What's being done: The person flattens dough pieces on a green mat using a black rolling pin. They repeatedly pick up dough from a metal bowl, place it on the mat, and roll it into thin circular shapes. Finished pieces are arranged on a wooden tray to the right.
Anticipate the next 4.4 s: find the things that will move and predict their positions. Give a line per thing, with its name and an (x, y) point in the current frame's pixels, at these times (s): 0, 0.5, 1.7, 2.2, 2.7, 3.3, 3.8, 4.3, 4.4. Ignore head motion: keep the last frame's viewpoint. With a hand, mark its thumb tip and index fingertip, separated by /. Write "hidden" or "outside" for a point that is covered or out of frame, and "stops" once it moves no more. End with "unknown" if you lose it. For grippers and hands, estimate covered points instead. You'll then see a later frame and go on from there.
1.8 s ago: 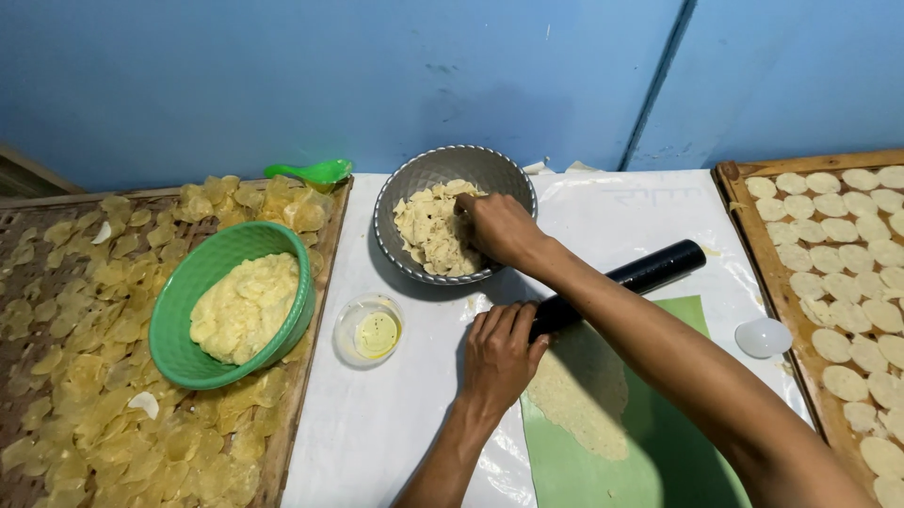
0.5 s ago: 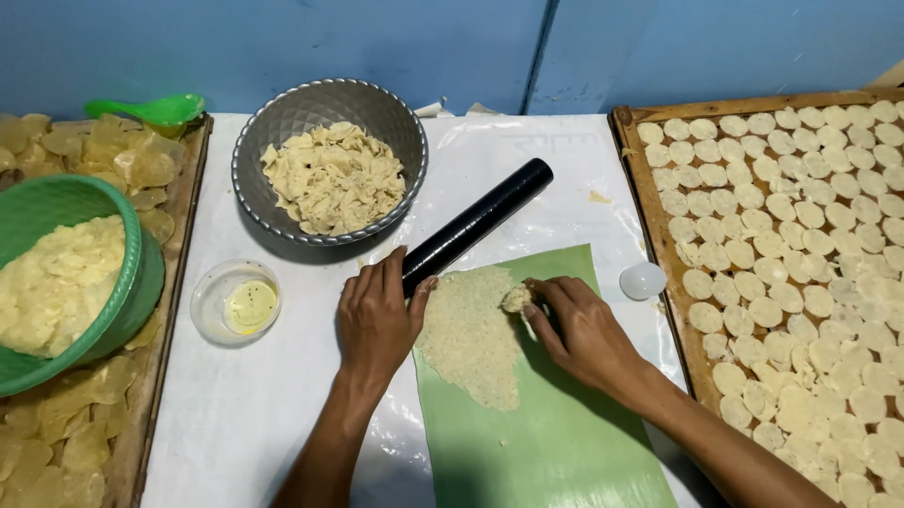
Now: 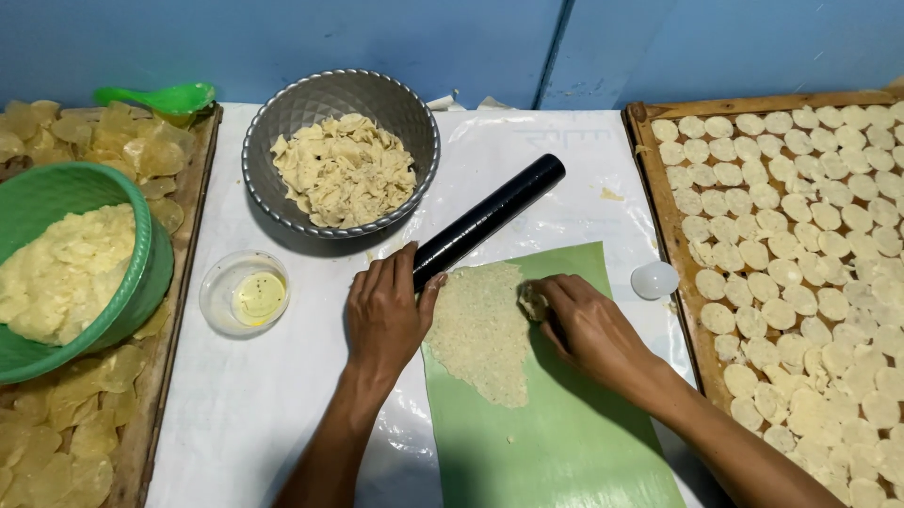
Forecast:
black rolling pin: (477, 226) (471, 225) (481, 343) (479, 349) (477, 345) (491, 344) (486, 328) stops
small dough lump: (531, 301) (494, 365) (494, 365) (494, 365) (494, 365) (494, 365) (494, 365) (500, 362) (497, 357)
left hand: (443, 275)/(413, 247) (439, 277)/(414, 246) (463, 380)/(426, 312) (470, 401)/(418, 320) (479, 392)/(422, 314) (505, 388)/(453, 320) (508, 371)/(449, 297) (484, 344)/(445, 293) (483, 342)/(447, 290)
right hand: (545, 319)/(536, 304) (589, 253)/(584, 236) (523, 298)/(513, 247) (523, 316)/(527, 253) (521, 307)/(529, 245) (516, 351)/(520, 288) (506, 328)/(509, 266) (501, 350)/(487, 314) (492, 357)/(487, 336)

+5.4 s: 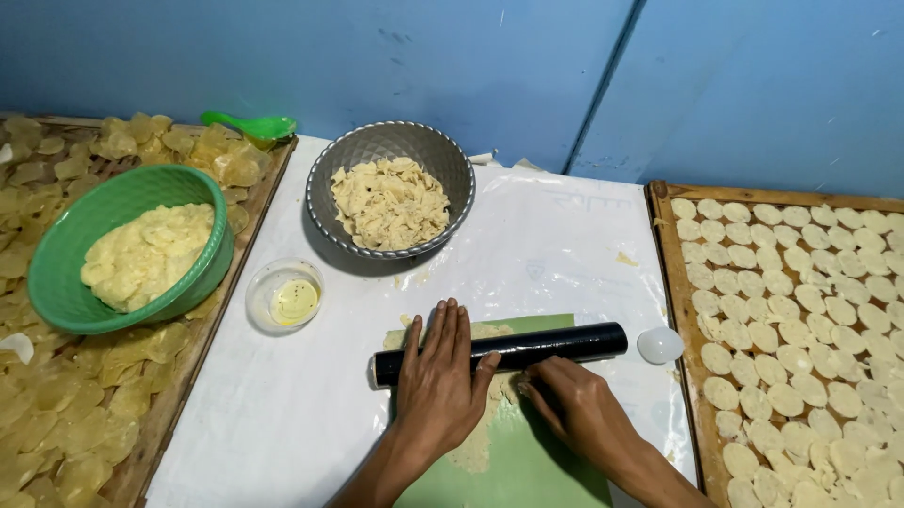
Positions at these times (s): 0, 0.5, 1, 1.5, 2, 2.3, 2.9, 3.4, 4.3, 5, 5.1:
black rolling pin: (499, 353) (500, 353) (494, 334) (493, 363) (492, 331) (487, 308) (501, 299) (501, 345) (514, 432) (498, 402) (498, 400)
left hand: (497, 356)/(464, 309) (495, 362)/(468, 310) (495, 330)/(461, 283) (501, 405)/(465, 331) (494, 370)/(459, 307) (482, 307)/(453, 266) (457, 332)/(454, 284) (467, 328)/(449, 289) (471, 484)/(459, 436) (450, 427)/(452, 379) (451, 430)/(452, 379)
right hand: (524, 385)/(528, 379) (542, 356)/(546, 324) (514, 290)/(518, 255) (522, 345)/(525, 295) (502, 329)/(506, 277) (488, 267)/(494, 243) (520, 254)/(526, 229) (504, 297)/(517, 252) outside/(543, 457) outside outside

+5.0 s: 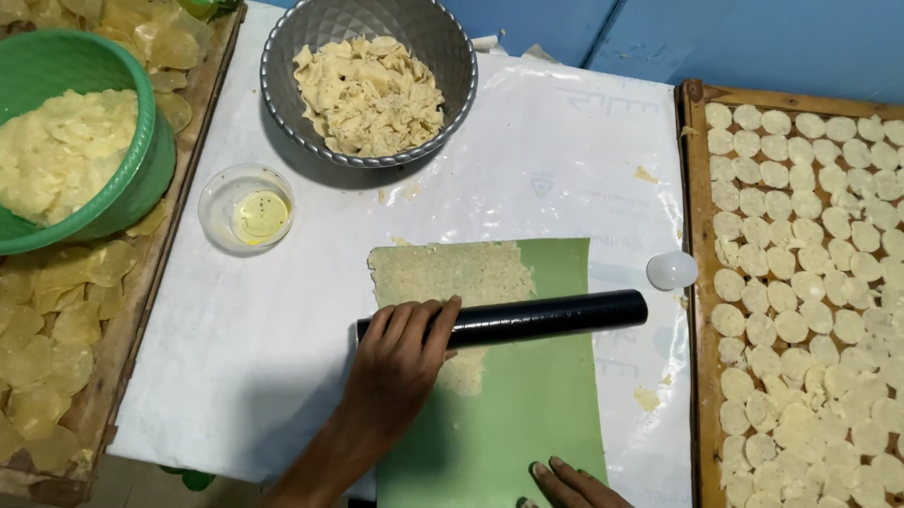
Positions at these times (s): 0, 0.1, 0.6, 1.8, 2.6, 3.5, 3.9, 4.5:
black rolling pin: (503, 322) (503, 320) (496, 262) (494, 275) (499, 265) (480, 223) (481, 224) (488, 230)
left hand: (450, 345)/(455, 298) (451, 348)/(454, 297) (469, 250)/(429, 192) (483, 337)/(445, 261) (454, 291)/(452, 240) (448, 237)/(438, 197) stops
right hand: outside/(523, 488) outside/(532, 449) (503, 244)/(504, 188) (505, 268)/(518, 206) (534, 230)/(535, 232) (439, 75)/(438, 58) (431, 40)/(426, 30) (401, 47)/(413, 42)

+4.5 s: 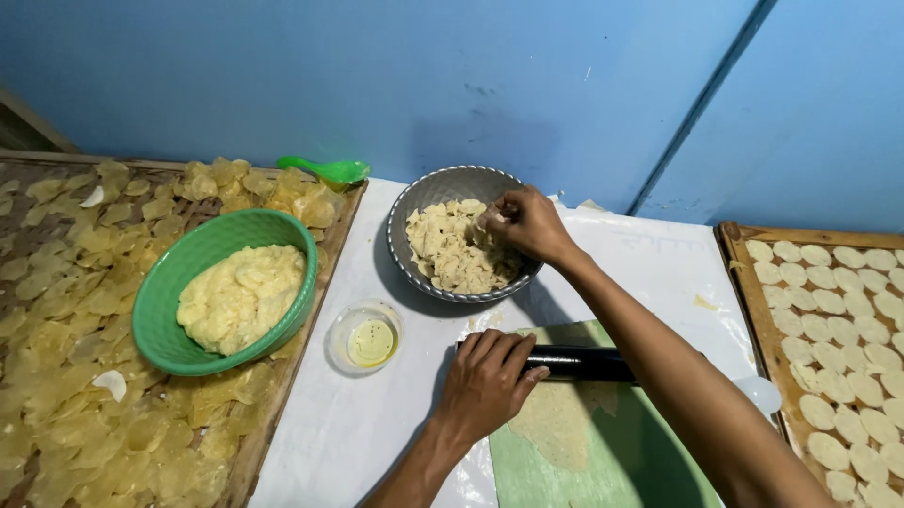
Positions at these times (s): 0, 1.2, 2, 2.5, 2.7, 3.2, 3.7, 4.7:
black rolling pin: (576, 363) (590, 358) (592, 361) (592, 361) (592, 357) (572, 337) (569, 343) (555, 345)
small dough piece: hidden hidden hidden (516, 252) (570, 243) (590, 262) (598, 280) (614, 317)
right hand: (486, 215)/(493, 210) (493, 265)/(483, 214) (484, 246)/(481, 229) (500, 250)/(491, 225) (564, 246)/(556, 229) (577, 263)/(568, 242) (541, 312)/(523, 272) (599, 319)/(596, 305)

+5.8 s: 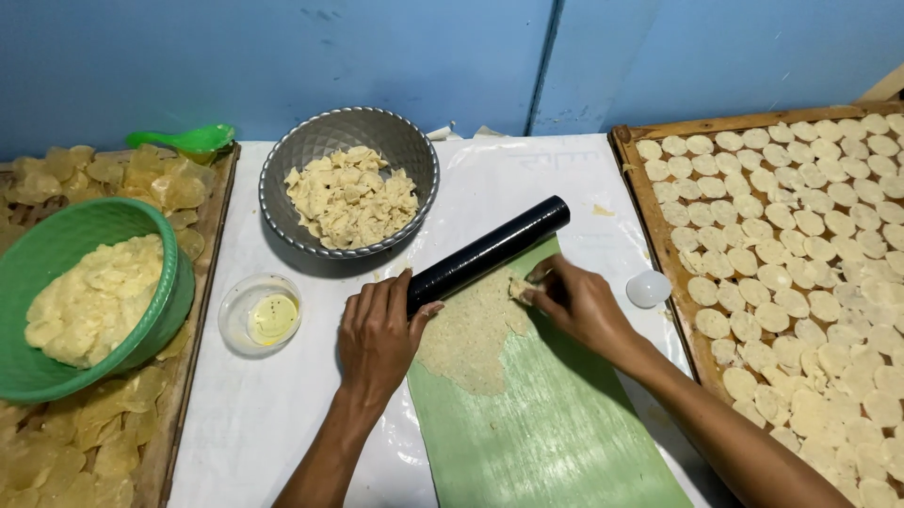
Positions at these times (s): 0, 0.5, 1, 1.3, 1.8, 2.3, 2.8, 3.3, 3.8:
black rolling pin: (473, 260) (470, 254) (506, 309) (488, 341) (477, 326) (473, 312) (466, 288) (478, 336) (471, 326)
green mat: (525, 388) (533, 383) (481, 422) stops
small dough piece: (521, 289) (506, 349) stops
left hand: (440, 304)/(406, 274) (435, 302)/(402, 272) (458, 348)/(434, 304) (461, 370)/(445, 324) (468, 340)/(427, 287) (458, 295)/(416, 256) (456, 315)/(443, 272) (461, 356)/(443, 310) (465, 336)/(427, 283)
right hand: (533, 297)/(536, 282) (556, 244)/(557, 223) (601, 250)/(593, 221) (528, 315)/(523, 266) (514, 290)/(512, 237) (494, 243)/(504, 209) (521, 191)/(513, 175) (506, 317)/(499, 270) (491, 292)/(483, 245)

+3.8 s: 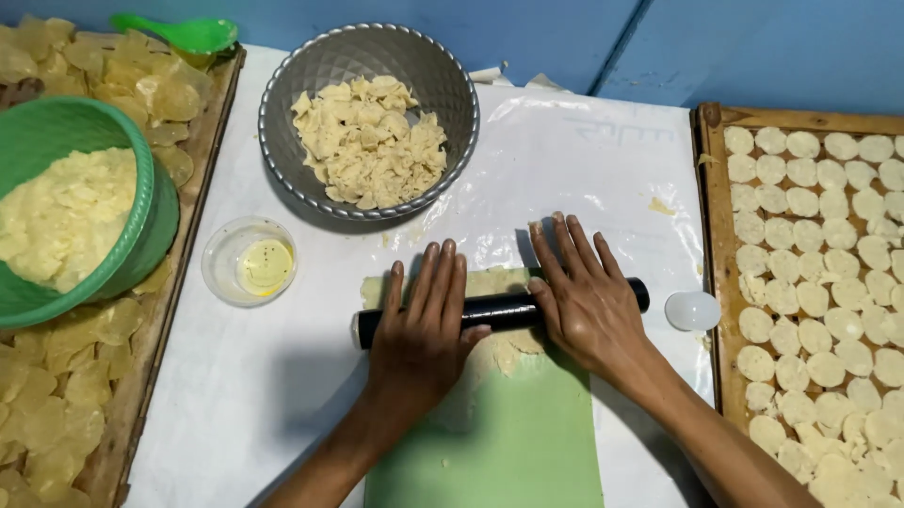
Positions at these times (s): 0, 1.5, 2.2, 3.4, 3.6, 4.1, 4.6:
black rolling pin: (501, 312) (471, 233) (468, 228) (483, 237) (491, 235) (512, 242) (507, 298)
green mat: (480, 402) (480, 402) (480, 402) (480, 402) (480, 402) (507, 395) (503, 417)
left hand: (493, 324)/(461, 255) (426, 236)/(427, 215) (427, 232)/(430, 210) (445, 266)/(429, 223) (441, 272)/(437, 223) (440, 300)/(439, 255) (465, 334)/(462, 281)
right hand: (531, 278)/(533, 220) (511, 269)/(510, 269) (483, 257)/(482, 255) (583, 341)/(566, 305) (590, 298)/(609, 271) (593, 238)/(592, 231) (538, 218)/(549, 166)

